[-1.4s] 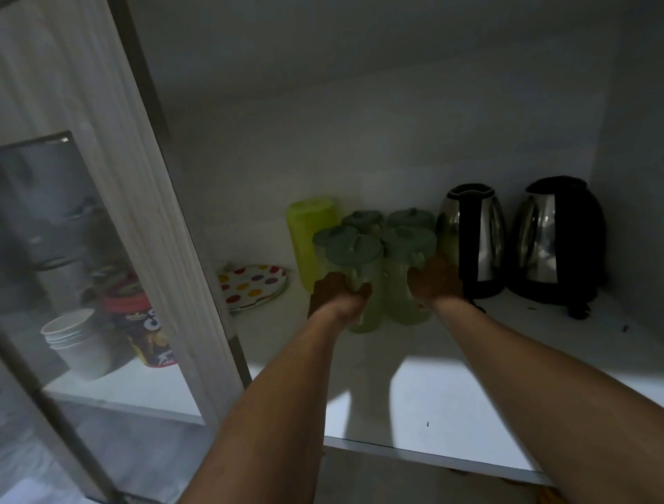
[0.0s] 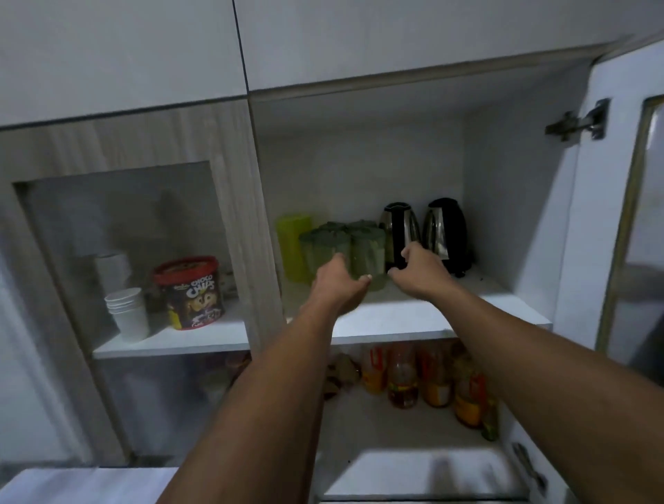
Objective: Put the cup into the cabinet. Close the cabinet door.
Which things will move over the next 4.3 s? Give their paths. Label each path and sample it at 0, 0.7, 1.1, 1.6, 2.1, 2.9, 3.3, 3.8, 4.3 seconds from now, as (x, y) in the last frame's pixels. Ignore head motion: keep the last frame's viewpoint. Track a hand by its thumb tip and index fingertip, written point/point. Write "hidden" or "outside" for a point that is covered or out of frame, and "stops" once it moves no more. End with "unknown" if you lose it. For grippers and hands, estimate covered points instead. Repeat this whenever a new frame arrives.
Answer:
wood-framed glass cabinet door: (635, 301) (635, 301) (635, 301) outside outside (494, 335) (454, 310) (445, 290) (437, 278)
left hand: (371, 275)/(345, 259) (594, 279)/(533, 243) unknown
right hand: (389, 268)/(403, 255) outside unknown

